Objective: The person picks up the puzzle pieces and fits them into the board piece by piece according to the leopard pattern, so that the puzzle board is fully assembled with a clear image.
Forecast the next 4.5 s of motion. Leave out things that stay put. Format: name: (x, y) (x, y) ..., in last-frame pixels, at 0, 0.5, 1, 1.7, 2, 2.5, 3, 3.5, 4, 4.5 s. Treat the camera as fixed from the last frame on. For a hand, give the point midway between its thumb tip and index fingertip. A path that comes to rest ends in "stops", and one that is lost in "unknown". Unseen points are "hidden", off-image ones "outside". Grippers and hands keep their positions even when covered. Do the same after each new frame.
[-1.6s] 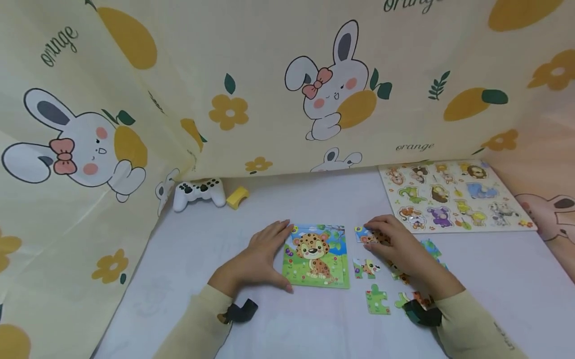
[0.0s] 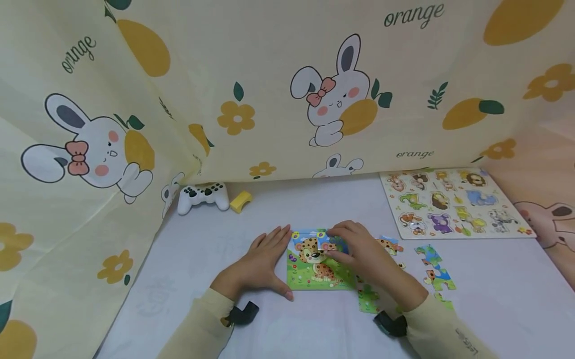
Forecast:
puzzle corner piece with yellow sun: (327, 242) (306, 244) (301, 241) stops
right hand: (331, 244) (314, 251) (312, 265) (304, 260) (314, 251) (384, 229) (395, 236) (385, 244) (384, 248) (385, 241)

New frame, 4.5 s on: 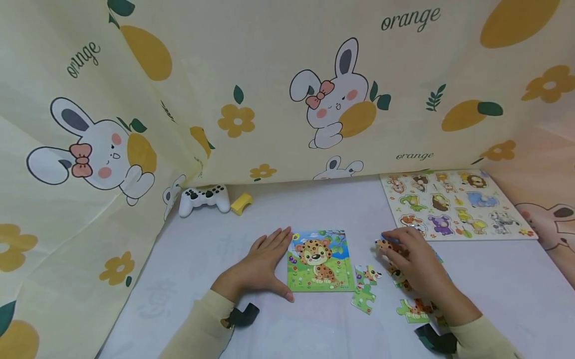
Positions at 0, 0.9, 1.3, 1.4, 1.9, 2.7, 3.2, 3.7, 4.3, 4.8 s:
puzzle piece with spotted leopard forehead: (387, 246) (355, 247) (334, 239) (327, 239) (314, 239) stops
right hand: (386, 242) (354, 245) (333, 238) (329, 237) (316, 238) (319, 246) (320, 259) (319, 262) (327, 238) (367, 227)

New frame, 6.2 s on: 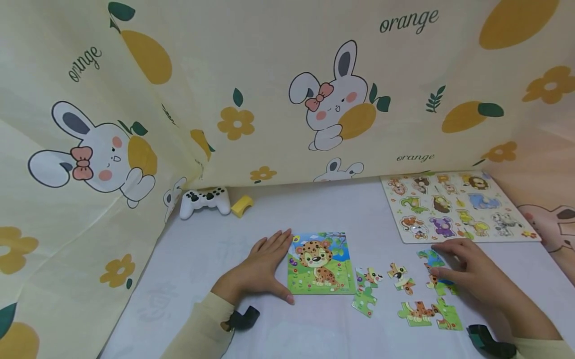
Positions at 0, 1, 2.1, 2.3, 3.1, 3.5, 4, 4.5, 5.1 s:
puzzle corner piece with blue sky and branch: (431, 259) (414, 257) (355, 257) (343, 250) (337, 245) stops
right hand: (435, 258) (424, 248) (365, 249) (357, 244) (344, 243) (334, 261) (334, 260) (331, 260) (364, 241)

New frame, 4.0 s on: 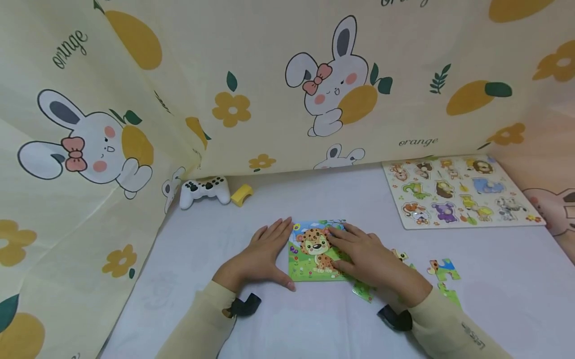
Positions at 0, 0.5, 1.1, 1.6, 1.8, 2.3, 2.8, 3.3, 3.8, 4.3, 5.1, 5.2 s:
puzzle piece with flowers and leopard cheek: (368, 265) (368, 265) (368, 265) (368, 265) (369, 264) (376, 256) (376, 258) (368, 262) (349, 258) (325, 256) (307, 249) (306, 249)
right hand: (334, 249) (331, 248) (365, 230) (374, 247) (375, 262) (374, 253) (375, 255) (368, 250) (356, 253) (338, 251) (316, 250) (316, 252)

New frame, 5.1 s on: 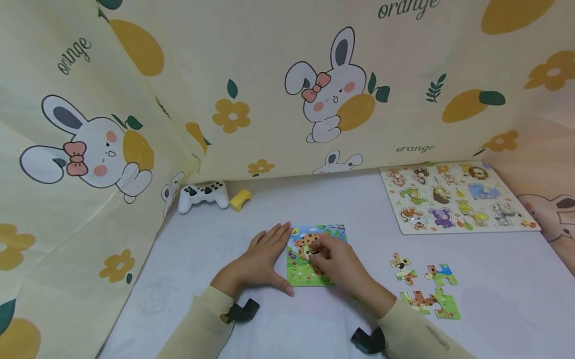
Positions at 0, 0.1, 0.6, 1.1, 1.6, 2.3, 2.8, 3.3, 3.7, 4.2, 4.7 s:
puzzle piece with leopard face: (402, 268) (402, 268) (402, 268) (402, 268) (402, 268) (402, 268) (402, 268) (402, 268) (405, 267) (415, 248) (401, 247)
right hand: (314, 255) (314, 256) (309, 269) (309, 273) (326, 253) (406, 221) (439, 218) (408, 261) (403, 268) (405, 243) (405, 238)

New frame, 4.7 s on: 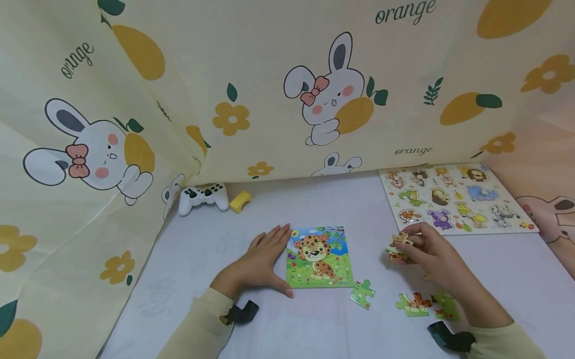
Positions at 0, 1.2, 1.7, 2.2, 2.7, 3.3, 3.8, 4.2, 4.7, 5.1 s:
puzzle piece with leopard face: (400, 248) (326, 254) (315, 254) stops
right hand: (403, 239) (338, 246) (326, 246) (323, 260) (317, 269) (315, 268) (334, 251) (377, 236) (446, 223) (465, 226)

